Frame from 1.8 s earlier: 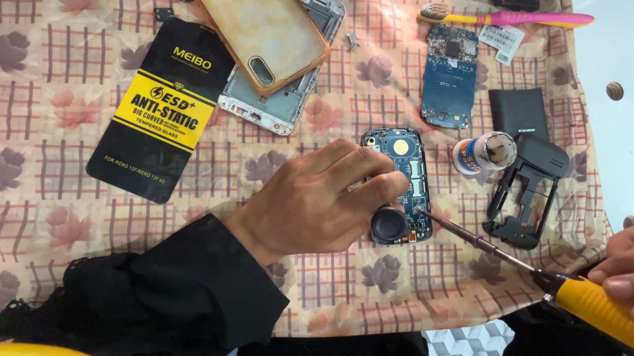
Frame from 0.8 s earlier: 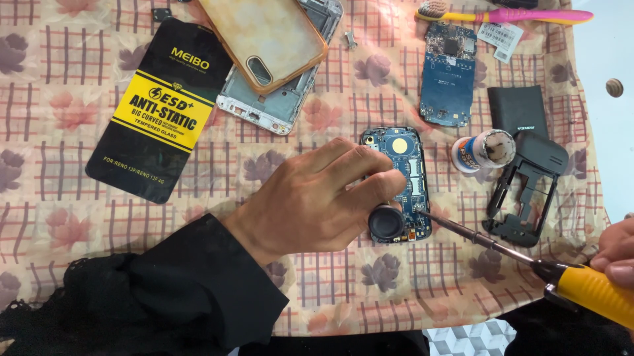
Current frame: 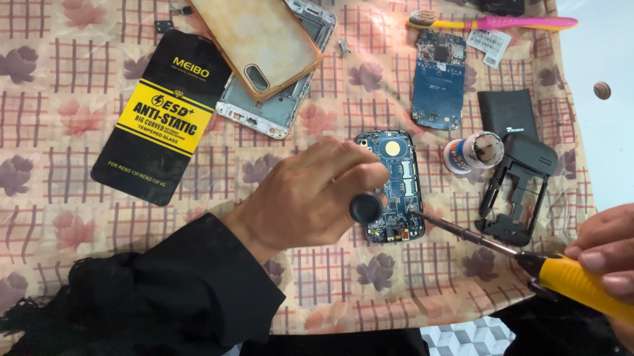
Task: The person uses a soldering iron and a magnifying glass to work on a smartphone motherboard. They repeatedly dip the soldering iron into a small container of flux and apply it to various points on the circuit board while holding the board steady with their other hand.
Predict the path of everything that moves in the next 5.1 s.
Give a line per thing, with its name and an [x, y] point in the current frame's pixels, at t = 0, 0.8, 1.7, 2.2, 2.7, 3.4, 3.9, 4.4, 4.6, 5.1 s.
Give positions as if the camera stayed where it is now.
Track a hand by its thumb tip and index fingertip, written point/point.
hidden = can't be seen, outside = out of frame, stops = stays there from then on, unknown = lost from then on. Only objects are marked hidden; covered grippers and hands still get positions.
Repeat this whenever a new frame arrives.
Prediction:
yellow soldering iron: [550, 272] [544, 273] [533, 246] [523, 264] [509, 261] [502, 256] [502, 258] [610, 203] [620, 172] [567, 175]
black and green screwdriver: [369, 205] [363, 197] [350, 181] [347, 180] [350, 182] [351, 183] [350, 184] [350, 189] stops
left hand: [381, 192]/[381, 175] [385, 192]/[379, 171] [373, 180]/[366, 164] [374, 181]/[365, 163] [376, 184]/[368, 166] [380, 184]/[368, 166] [376, 184]/[368, 166] [378, 186]/[367, 173] stops
right hand: [569, 304]/[597, 284] [583, 293]/[604, 282] [546, 286]/outside [555, 298]/[563, 290] [531, 286]/[563, 287] [541, 280]/[555, 274] [534, 286]/[588, 280] [604, 240]/[607, 220] [604, 214]/[600, 185] [579, 189]/[570, 172]

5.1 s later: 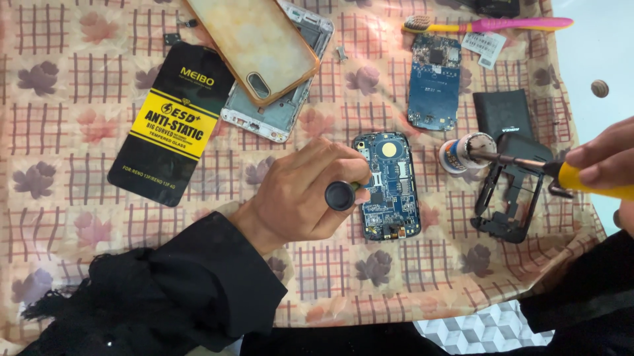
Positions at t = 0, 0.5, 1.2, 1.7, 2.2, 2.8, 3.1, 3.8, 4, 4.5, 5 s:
yellow soldering iron: [568, 174] [554, 175] [601, 163] [559, 237] [514, 258] [525, 265] [521, 266] [519, 270] [525, 276] [521, 278] [521, 284]
black and green screwdriver: [344, 193] [344, 194] [345, 189] [342, 180] [350, 186] [352, 188] stops
right hand: [580, 188]/[570, 171] [577, 198]/[555, 178] [598, 236]/[591, 217] [579, 266]/[582, 250] [553, 277]/[550, 257] [568, 286]/[558, 274] [560, 296]/[562, 284] [552, 296]/[560, 289] [558, 296]/[569, 292] [550, 293]/[564, 287] [545, 303]/[560, 297]

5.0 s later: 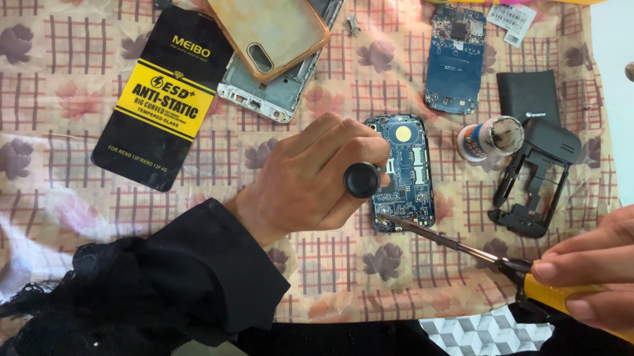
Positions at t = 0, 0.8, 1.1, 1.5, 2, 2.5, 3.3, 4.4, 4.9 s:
black and green screwdriver: [365, 179] [365, 180] [364, 179] [366, 179] [366, 179] [367, 180] [366, 177] [334, 107] [334, 104]
left hand: [389, 177]/[381, 155] [391, 176]/[379, 154] [390, 174]/[378, 155] [392, 174]/[379, 155] [391, 175]/[379, 155] [391, 176]/[380, 157] [390, 176]/[380, 154] [331, 122]/[303, 112] [353, 145]/[354, 121]

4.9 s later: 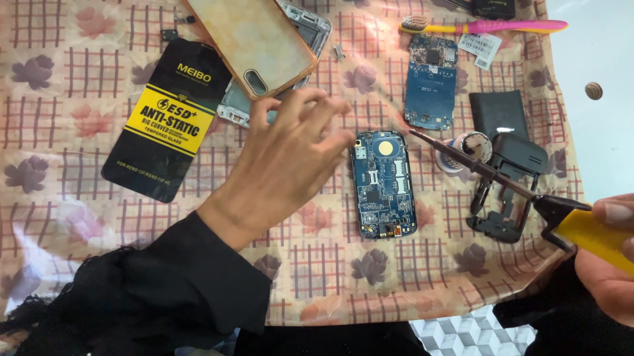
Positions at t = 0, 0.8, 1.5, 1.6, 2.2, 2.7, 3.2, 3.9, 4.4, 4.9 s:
yellow soldering iron: hidden [572, 218] [563, 219] [561, 219] [558, 246] outside outside [562, 212] [512, 225] [525, 214]
opened phone with blue motherboard and yellow disc: [383, 184] [383, 184] [383, 184] [383, 184] [383, 184] [383, 184] [383, 184] [383, 184] [383, 184] [376, 162]
left hand: [341, 160]/[342, 138] [370, 258]/[370, 120] [368, 254]/[369, 119] [367, 254]/[370, 118] [358, 252]/[365, 121] [354, 250]/[358, 125] [357, 248]/[349, 91] [361, 253]/[369, 124] [360, 245]/[367, 123] [356, 226]/[359, 102]

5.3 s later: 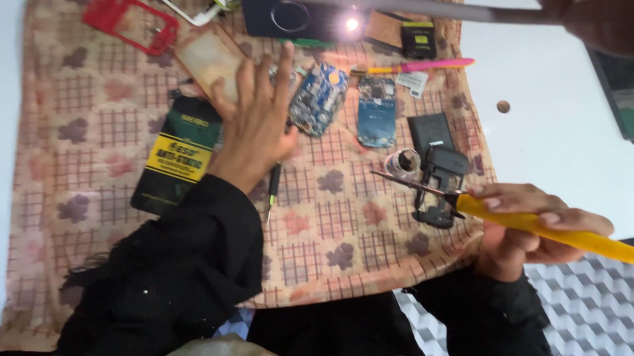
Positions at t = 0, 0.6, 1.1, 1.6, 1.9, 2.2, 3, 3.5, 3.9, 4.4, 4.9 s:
yellow soldering iron: [469, 205] [467, 201] [472, 206] [463, 204] [465, 173] [426, 173] [495, 165] [511, 172] [529, 184] [432, 183] [441, 226]
black and green screwdriver: [274, 178] [274, 178] [274, 178] [274, 178] [274, 178] [286, 164] [293, 165] [291, 167] [288, 161] [296, 163] [283, 158]
bare blue circuit board: [376, 111] [377, 112] [351, 155] [342, 186] stops
left hand: [299, 136]/[288, 48] [368, 175]/[367, 120] [342, 234]/[336, 169] [326, 206]/[316, 181] [294, 156]/[287, 143] [301, 170]/[278, 150] [303, 172]/[295, 163] [301, 173]/[307, 161] [302, 169]/[300, 163] [313, 172]/[302, 162] [310, 171]/[290, 167]
right hand: [542, 235]/[553, 213] [526, 229]/[549, 209] [586, 246]/[548, 225] [533, 233]/[545, 207] [533, 172]/[541, 165] [481, 176]/[488, 159] [565, 177]/[531, 154] [572, 176]/[537, 163] [588, 199]/[554, 182] [477, 201]/[497, 181] [490, 250]/[510, 217]

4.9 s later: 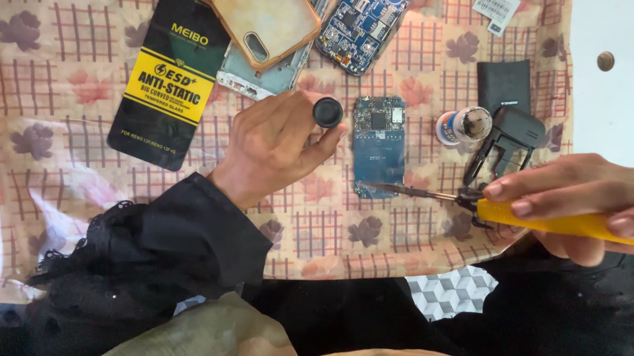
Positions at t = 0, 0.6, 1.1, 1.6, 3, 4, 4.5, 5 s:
yellow soldering iron: [489, 209] [489, 213] [486, 214] [481, 219] [482, 222] [470, 224] stops
black and green screwdriver: [328, 113] [326, 111] [328, 113] [332, 143] [334, 137] [342, 143] [343, 144] [342, 150]
left hand: [338, 123]/[313, 116] [339, 121]/[314, 113] [338, 123]/[312, 120] [350, 153]/[346, 132] [343, 148]/[345, 128] [346, 145]/[348, 132] stops
right hand: [540, 241]/[604, 217] [571, 255]/[601, 212] [532, 234]/[590, 217] [540, 273]/[577, 228] [554, 266]/[575, 231] [518, 258]/[544, 237] [522, 254]/[552, 237] [524, 255]/[550, 240]

